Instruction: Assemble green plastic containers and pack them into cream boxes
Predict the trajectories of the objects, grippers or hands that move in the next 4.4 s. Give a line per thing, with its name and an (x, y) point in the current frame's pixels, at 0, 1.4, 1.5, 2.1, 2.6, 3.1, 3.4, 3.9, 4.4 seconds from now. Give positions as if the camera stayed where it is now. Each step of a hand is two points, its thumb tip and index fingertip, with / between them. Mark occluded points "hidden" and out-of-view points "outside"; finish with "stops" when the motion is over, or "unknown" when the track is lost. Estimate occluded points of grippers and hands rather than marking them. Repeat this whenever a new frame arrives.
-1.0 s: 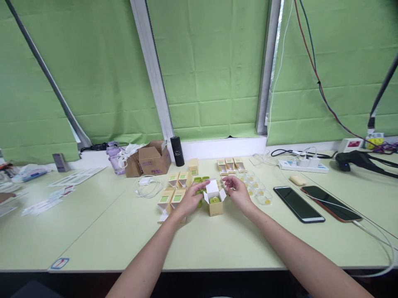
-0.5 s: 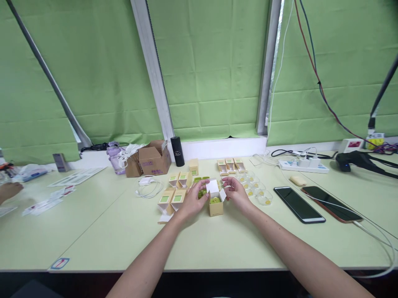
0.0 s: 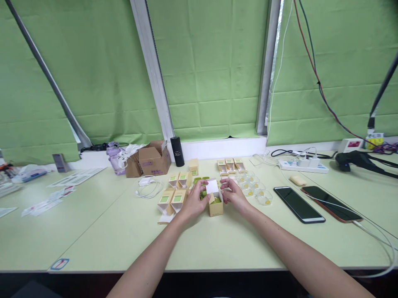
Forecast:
right hand: (222, 194)/(222, 183) (216, 196)/(218, 186) (216, 196)/(218, 186) (219, 193)/(218, 186) (218, 197)/(219, 196) (220, 200)/(221, 201) (219, 201)/(222, 203) (219, 203)/(223, 205) (225, 199)/(221, 192)

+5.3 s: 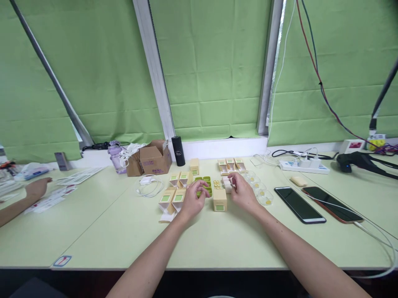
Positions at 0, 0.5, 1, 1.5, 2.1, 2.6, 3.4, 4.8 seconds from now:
cream cardboard box: (220, 201) (221, 200) (212, 165) (207, 167) hidden hidden hidden (203, 163)
left hand: (205, 192)/(208, 188) (222, 204)/(225, 187) (210, 169)/(215, 160) (208, 169)/(210, 163) (213, 179)/(211, 170) (212, 176)/(209, 165) (214, 169)/(209, 163) (193, 206)/(196, 205)
right hand: (235, 191)/(228, 179) (236, 191)/(229, 181) (235, 189)/(229, 180) (231, 193)/(223, 184) (229, 194)/(221, 186) (224, 193)/(219, 190) (215, 205)/(214, 206) (219, 207)/(220, 212)

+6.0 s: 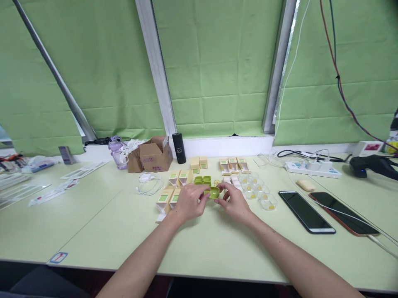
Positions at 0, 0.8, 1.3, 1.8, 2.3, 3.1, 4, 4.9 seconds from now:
green plastic container: (214, 193) (216, 188) (217, 187) (217, 187) (218, 187) (212, 183) (210, 182) (214, 186)
left hand: (207, 194)/(210, 193) (204, 187)/(211, 178) (213, 190)/(216, 181) (216, 187)/(215, 185) (211, 191)/(215, 179) (211, 190)/(210, 177) (215, 190)/(208, 176) (217, 194)/(213, 180)
right hand: (216, 200)/(216, 190) (217, 195)/(218, 185) (221, 188)/(220, 184) (219, 195)/(220, 181) (220, 192)/(221, 184) (222, 199)/(216, 198) (224, 204)/(218, 205) (226, 181)/(225, 187)

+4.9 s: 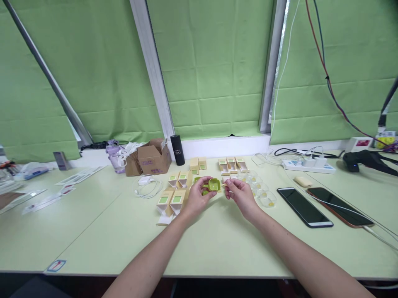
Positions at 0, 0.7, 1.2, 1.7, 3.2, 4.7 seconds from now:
small yellow plastic piece: (225, 185) (223, 184) (220, 188) (218, 190) hidden (215, 184)
left hand: (217, 193)/(213, 179) (218, 194)/(215, 180) (218, 195)/(215, 181) (219, 197)/(217, 183) (217, 199)/(219, 185) (215, 180)/(215, 183)
right hand: (226, 179)/(225, 186) (223, 183)/(224, 183) (221, 188)/(218, 187) (222, 190)/(218, 190) (221, 192)/(217, 195) (224, 193)/(220, 180)

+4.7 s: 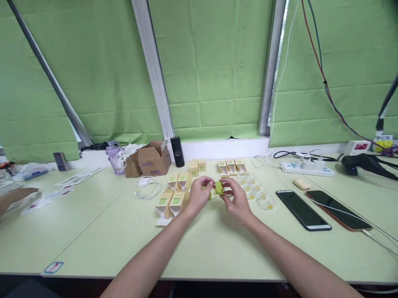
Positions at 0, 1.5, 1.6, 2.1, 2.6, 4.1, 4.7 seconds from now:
left hand: (215, 182)/(215, 185) (216, 188)/(213, 191) (215, 188)/(212, 191) (207, 183)/(207, 185) (218, 195)/(216, 183) stops
right hand: (223, 195)/(219, 182) (220, 195)/(220, 183) (220, 195)/(220, 183) (222, 193)/(221, 181) (223, 195)/(217, 185) (223, 194)/(215, 191) (222, 194)/(215, 188)

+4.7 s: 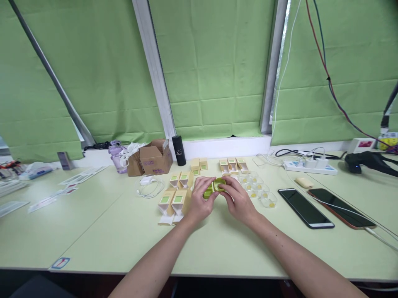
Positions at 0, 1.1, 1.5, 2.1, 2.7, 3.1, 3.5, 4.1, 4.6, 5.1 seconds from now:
green plastic container: (219, 185) (218, 187) (216, 184) (212, 179) (210, 180) (209, 180) (209, 180) (211, 182) (212, 183) (214, 185)
white rounded insert: hidden hidden hidden (239, 191) (238, 191) (238, 191) (231, 180) (228, 183) (227, 185) (224, 183)
left hand: (218, 191)/(218, 179) (217, 192)/(221, 180) (219, 190)/(216, 178) (215, 187)/(211, 175) (210, 187)/(206, 175) (211, 187)/(205, 176) (211, 188)/(205, 176) (213, 190)/(207, 177) (215, 190)/(209, 178) (217, 191)/(213, 179)
right hand: (224, 192)/(217, 186) (222, 185)/(220, 185) (235, 177)/(231, 177) (240, 195)/(237, 191) (244, 194)/(241, 192) (241, 192)/(239, 189) (233, 180)/(230, 178) (227, 188)/(230, 180) (224, 190)/(224, 182) (225, 186)/(224, 181)

